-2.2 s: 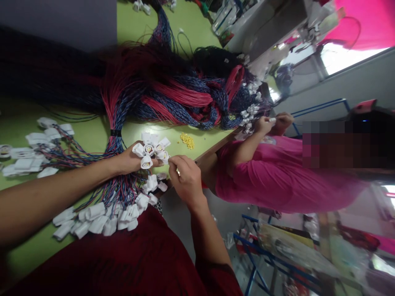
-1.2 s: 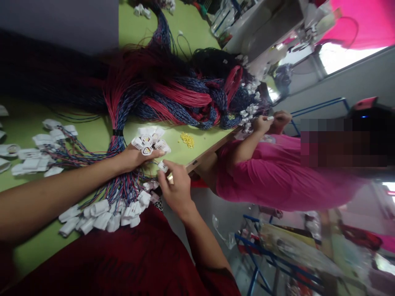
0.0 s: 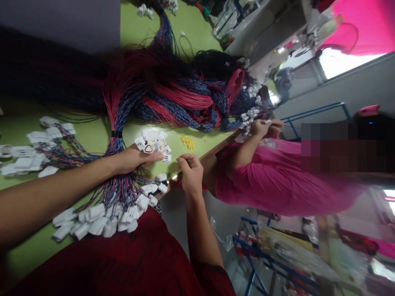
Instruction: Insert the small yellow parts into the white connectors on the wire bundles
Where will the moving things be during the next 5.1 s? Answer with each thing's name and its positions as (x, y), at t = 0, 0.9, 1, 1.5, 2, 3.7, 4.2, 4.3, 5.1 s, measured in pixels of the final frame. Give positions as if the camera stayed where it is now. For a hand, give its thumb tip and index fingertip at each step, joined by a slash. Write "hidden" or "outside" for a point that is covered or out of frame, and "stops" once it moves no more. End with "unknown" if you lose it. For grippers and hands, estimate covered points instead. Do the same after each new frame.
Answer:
bunch of wired white connectors: (153, 144) (151, 143) (150, 142) (151, 144) (151, 144) (28, 132) (12, 148) (30, 153) (30, 153)
small yellow part: (178, 160) (170, 158) (170, 157) (169, 155) (169, 156) hidden hidden hidden hidden
left hand: (164, 157)/(151, 161) (166, 159)/(166, 150) (166, 158)/(166, 148) (164, 158)/(164, 151) (163, 158)/(162, 150) (66, 140)/(39, 124) outside outside (133, 159)/(144, 148)
right hand: (180, 159)/(181, 159) (172, 159)/(171, 162) (172, 159)/(171, 163) (169, 156)/(171, 157) (168, 159)/(170, 158) (96, 223)/(102, 199) (96, 220)/(98, 194) (95, 220)/(97, 194) (137, 181)/(135, 174)

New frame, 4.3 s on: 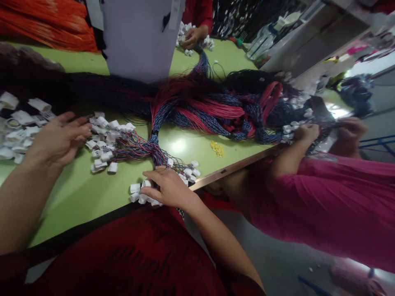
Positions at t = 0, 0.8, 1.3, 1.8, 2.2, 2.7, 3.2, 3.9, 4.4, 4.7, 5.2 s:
bunch of wired white connectors: (188, 172) (189, 174) (189, 175) (183, 145) (186, 155) (192, 151) (193, 151) (195, 172) (194, 167) (194, 166) (194, 174)
small yellow part: hidden hidden hidden hidden hidden hidden hidden hidden (218, 152) (213, 154) (210, 159)
left hand: (89, 127)/(79, 111) (172, 150)/(182, 143) (175, 180)/(189, 168) (183, 156)/(184, 156) (186, 167)/(186, 158) (192, 154)/(194, 145) (194, 162)/(195, 157) (198, 156)/(191, 165) (201, 154)/(195, 156) (199, 149)/(196, 156) (201, 161)/(203, 165)
right hand: (141, 191)/(143, 176) (172, 170)/(171, 166) (200, 170)/(195, 169) (210, 169)/(205, 169) (188, 166)/(190, 156) (195, 163)/(217, 144) (185, 152)/(197, 134) (203, 172)/(202, 160) (217, 154)/(215, 150) (212, 156)/(210, 157) (211, 157)/(210, 163)

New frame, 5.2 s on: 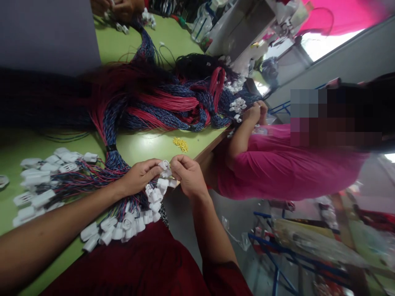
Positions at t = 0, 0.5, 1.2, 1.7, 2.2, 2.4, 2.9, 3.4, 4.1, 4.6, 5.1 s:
small yellow part: (172, 162) (167, 162) (165, 163) (165, 163) (164, 165) hidden hidden hidden hidden hidden hidden
small yellow part: hidden hidden hidden hidden hidden hidden hidden hidden hidden (184, 151) (175, 162)
left hand: (163, 167)/(167, 169) (164, 169)/(166, 172) (163, 168)/(164, 173) (163, 167)/(164, 173) (163, 167)/(163, 173) (161, 163)/(161, 165) (160, 165)/(156, 166) (158, 161)/(157, 164) (164, 174)/(161, 170) (164, 170)/(159, 171) (162, 168)/(157, 173)
right hand: (172, 160)/(173, 165) (168, 161)/(169, 162) (164, 158)/(169, 162) (165, 160)/(168, 163) (165, 165)/(166, 163) (168, 160)/(169, 161) (171, 177)/(168, 170) (164, 184)/(156, 169) (169, 167)/(166, 176) (186, 154)/(183, 153) (177, 160)/(177, 163)

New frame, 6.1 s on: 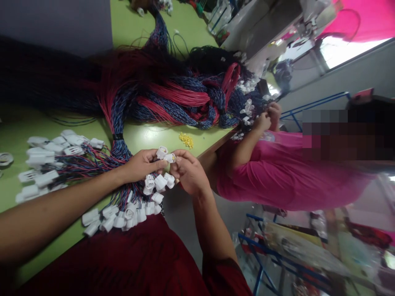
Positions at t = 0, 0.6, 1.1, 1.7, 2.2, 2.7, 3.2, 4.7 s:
small yellow part: hidden hidden hidden (187, 145) (186, 148) (180, 154) (173, 158) (172, 161)
left hand: (168, 163)/(164, 165) (168, 162)/(164, 162) (167, 161)/(162, 156) (167, 159)/(161, 162) (167, 158)/(162, 162) (167, 160)/(159, 165) stops
right hand: (175, 157)/(174, 156) (172, 159)/(173, 157) (172, 170)/(168, 168) (190, 150)/(187, 147) (187, 149)/(186, 154) (180, 156)/(179, 156) (175, 159)/(174, 161) (176, 163)/(171, 163)

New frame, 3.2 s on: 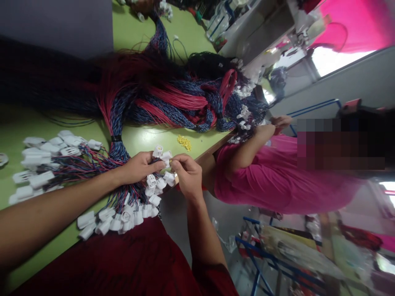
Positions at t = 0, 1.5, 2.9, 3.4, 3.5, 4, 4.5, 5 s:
bunch of wired white connectors: (159, 169) (159, 171) (158, 169) (158, 169) (158, 166) (158, 169) (158, 162) (158, 163)
small yellow part: hidden hidden hidden hidden hidden hidden (190, 150) (179, 161)
left hand: (165, 164)/(159, 168) (165, 164)/(159, 170) (165, 162)/(158, 168) (164, 159)/(158, 166) (165, 159)/(159, 165) (169, 166)/(160, 171) (168, 163)/(163, 161) (166, 167)/(163, 166)
right hand: (173, 162)/(172, 163) (173, 165)/(169, 165) (176, 169)/(168, 162) (172, 172)/(169, 160) (171, 174)/(170, 161) (170, 172)/(165, 162) (192, 153)/(190, 153) (180, 161)/(180, 163)

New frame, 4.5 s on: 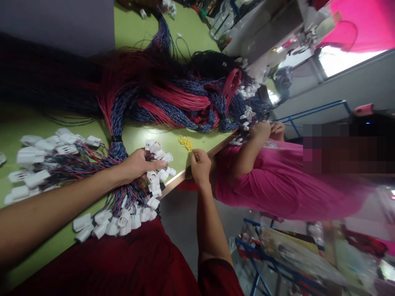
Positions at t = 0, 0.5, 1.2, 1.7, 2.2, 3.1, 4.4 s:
small yellow part: (191, 151) (180, 163) (172, 164) (171, 164) (171, 162) hidden hidden
small yellow part: hidden hidden hidden hidden hidden (193, 155) (172, 161)
left hand: (168, 164)/(164, 162) (167, 169)/(163, 168) stops
right hand: (194, 154)/(191, 154) (181, 163)/(181, 164) (173, 163)/(174, 168) (173, 164)/(172, 163) (173, 163)/(172, 163) (193, 157)/(190, 159) (172, 163)/(175, 163)

